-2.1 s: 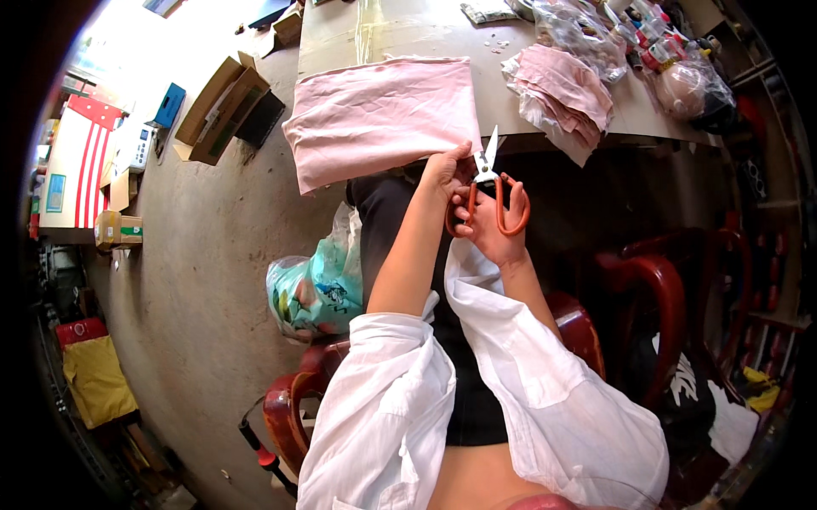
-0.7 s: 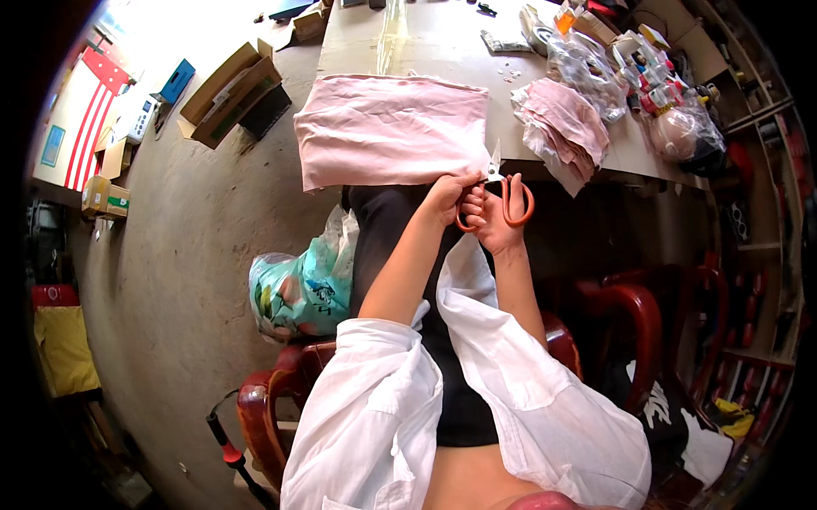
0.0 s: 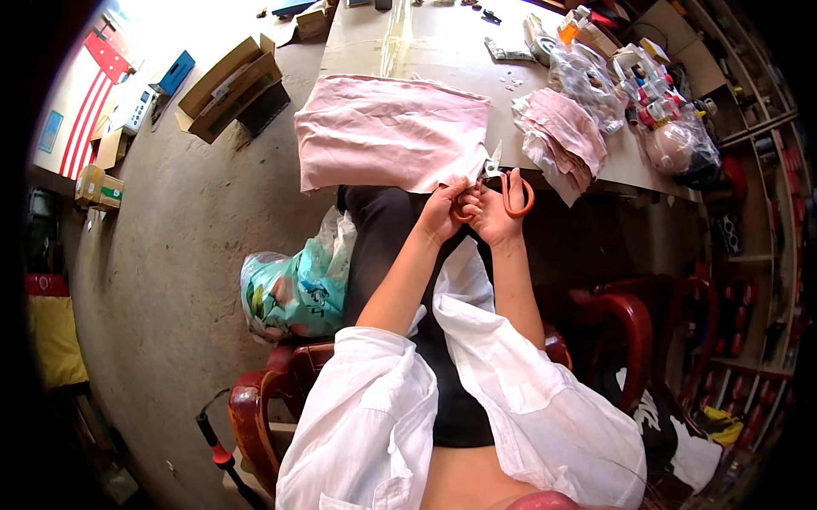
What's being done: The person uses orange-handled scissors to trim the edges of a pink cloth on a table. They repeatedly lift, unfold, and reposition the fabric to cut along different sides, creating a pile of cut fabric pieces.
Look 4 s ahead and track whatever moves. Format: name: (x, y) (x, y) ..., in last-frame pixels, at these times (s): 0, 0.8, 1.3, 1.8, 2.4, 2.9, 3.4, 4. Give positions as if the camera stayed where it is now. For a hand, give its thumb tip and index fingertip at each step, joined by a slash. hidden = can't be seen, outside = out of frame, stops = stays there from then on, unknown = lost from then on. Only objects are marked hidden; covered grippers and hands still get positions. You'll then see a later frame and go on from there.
orange-handled scissors: (493, 176) (487, 185) (486, 181) (484, 182) (482, 161) (486, 170) stops
left hand: (462, 176)/(477, 183) (468, 179)/(467, 141) (469, 169)/(467, 168) (466, 168)/(465, 167) (447, 158)/(445, 159) (462, 152)/(466, 144) (470, 155)/(473, 156) (474, 153)/(473, 140)
right hand: (521, 168)/(483, 185) (502, 176)/(480, 202) (515, 174)/(472, 192) (509, 174)/(463, 189) (491, 156)/(467, 179) (505, 166)/(469, 181) (496, 149)/(471, 164) (492, 157)/(476, 173)

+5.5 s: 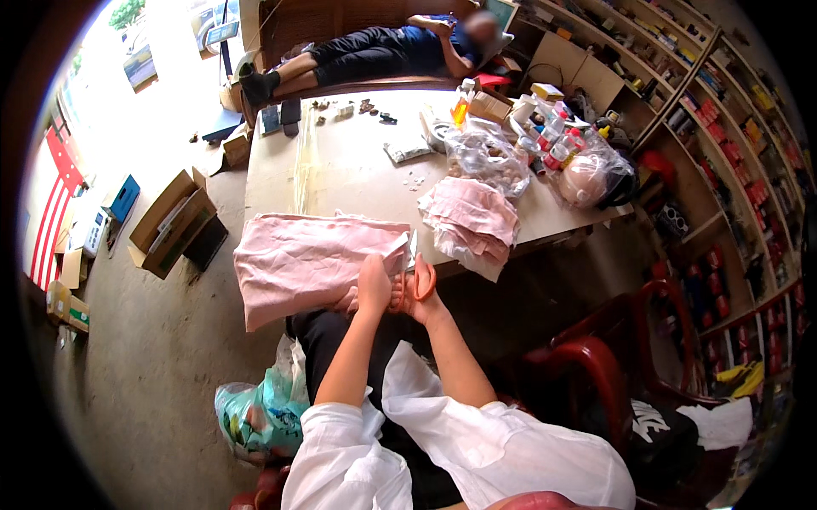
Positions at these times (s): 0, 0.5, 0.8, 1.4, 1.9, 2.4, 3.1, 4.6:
orange-handled scissors: (412, 269) (404, 263) (404, 268) (411, 250) (423, 235) (417, 236) (422, 261) (444, 238)
pink cloth: (319, 263) (314, 261) (313, 261) (312, 261) (318, 258) (317, 262) (323, 259) (346, 248)
left hand: (383, 264)/(383, 262) (390, 254)/(392, 248) (390, 254)/(393, 245) (390, 256)/(394, 251) (390, 259)/(393, 252) (390, 259)/(394, 250) (385, 253)/(380, 242) (366, 270)/(344, 248)
right hand: (423, 252)/(400, 279) (419, 248)/(384, 271) (419, 252)/(390, 280) (423, 231)/(415, 260) (436, 215)/(411, 240) (432, 214)/(411, 235) (391, 258)/(396, 272) (426, 225)/(436, 236)

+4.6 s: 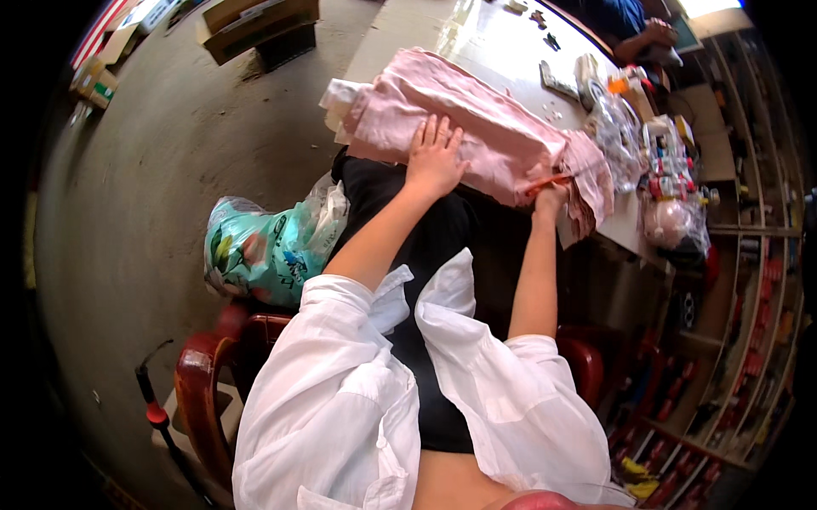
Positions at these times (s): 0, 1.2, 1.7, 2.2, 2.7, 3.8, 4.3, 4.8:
orange-handled scissors: (551, 182) (554, 191) (386, 82) (500, 108) (485, 73) (447, 154) (460, 152) (452, 148)
pink cloth: (460, 127) (472, 125) (435, 87) (415, 101) (421, 105) (415, 99) (420, 99) (409, 98)
left hand: (469, 160)/(461, 127) (490, 168)/(491, 128) (456, 136)/(453, 127) (451, 138)/(455, 138) (454, 147)/(456, 143) (402, 143)/(426, 139) (389, 151)/(393, 136) unknown
right hand: (545, 160)/(546, 175) (531, 186)/(542, 193) (383, 100)/(401, 96) (466, 101)/(467, 110) (462, 79)/(475, 87) (433, 161)/(456, 165) stops

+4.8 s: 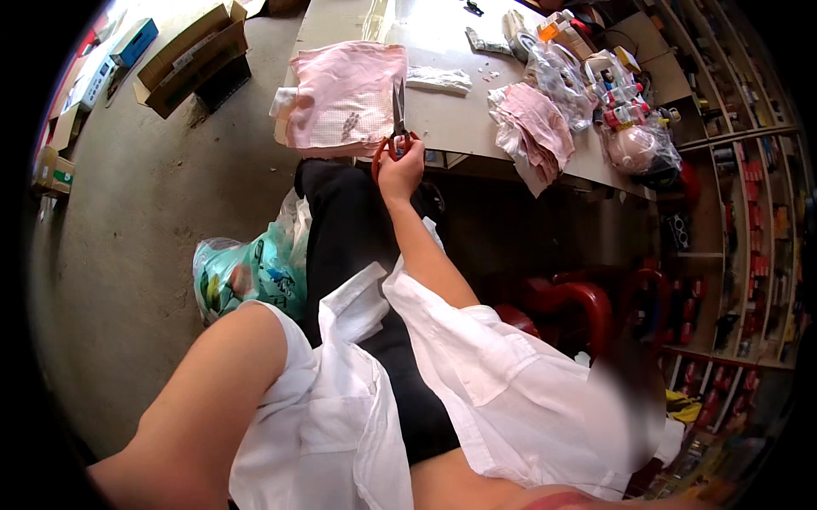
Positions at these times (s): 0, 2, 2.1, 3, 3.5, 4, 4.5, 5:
orange-handled scissors: (400, 133) (392, 133) (396, 133) (385, 133) (388, 136) (395, 136) (415, 140) (405, 131)

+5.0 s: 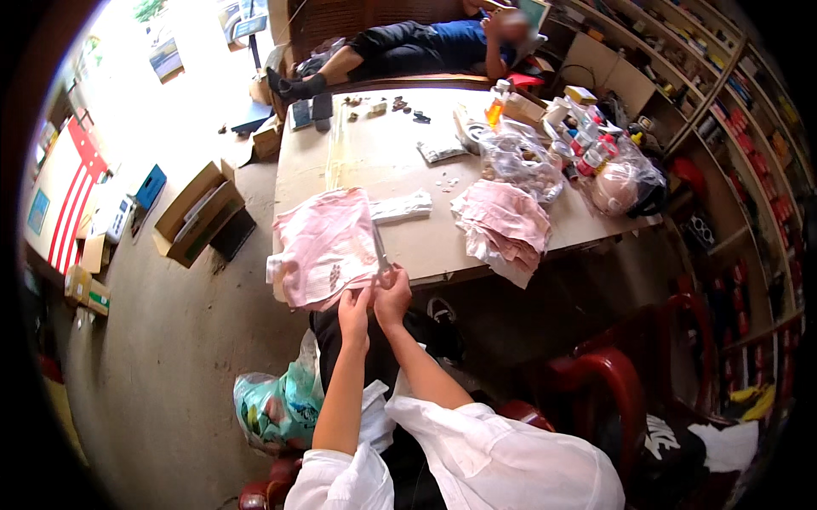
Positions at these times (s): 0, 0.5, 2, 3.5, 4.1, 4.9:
orange-handled scissors: (384, 265) (386, 266) (391, 315) (393, 315) (391, 303) (395, 298)
left hand: (366, 288)/(366, 279) (365, 272)/(370, 274) (372, 270)/(373, 271) (375, 280)/(374, 283) (375, 283)/(379, 292) (373, 284)/(377, 279)
right hand: (376, 273)/(389, 271) (378, 272)/(391, 274) (411, 308)/(378, 330) (421, 307)/(376, 327) (414, 298)/(374, 309) (420, 293)/(380, 310)

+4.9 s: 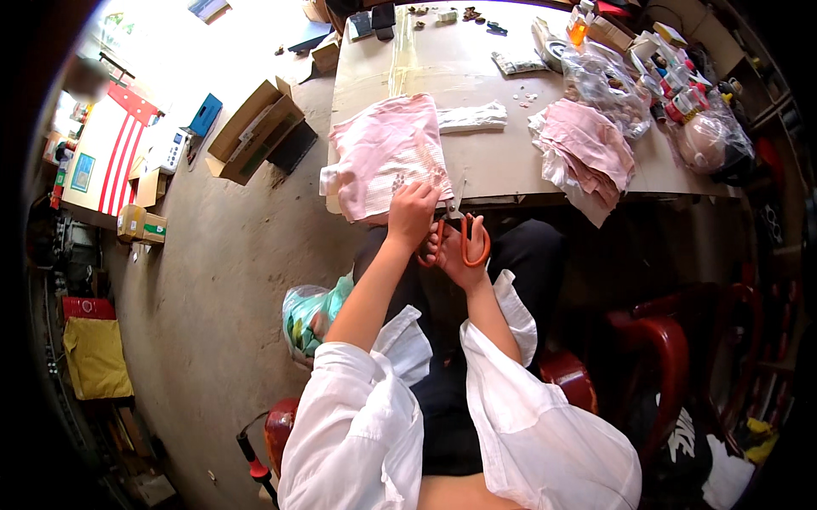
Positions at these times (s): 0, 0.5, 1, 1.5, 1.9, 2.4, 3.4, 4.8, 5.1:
right hand: (484, 214)/(438, 229) (470, 218)/(444, 241) (483, 208)/(447, 229) (460, 220)/(442, 246) (470, 209)/(441, 234) (474, 207)/(439, 227) (474, 199)/(444, 228) (458, 204)/(442, 234) (476, 204)/(446, 228)

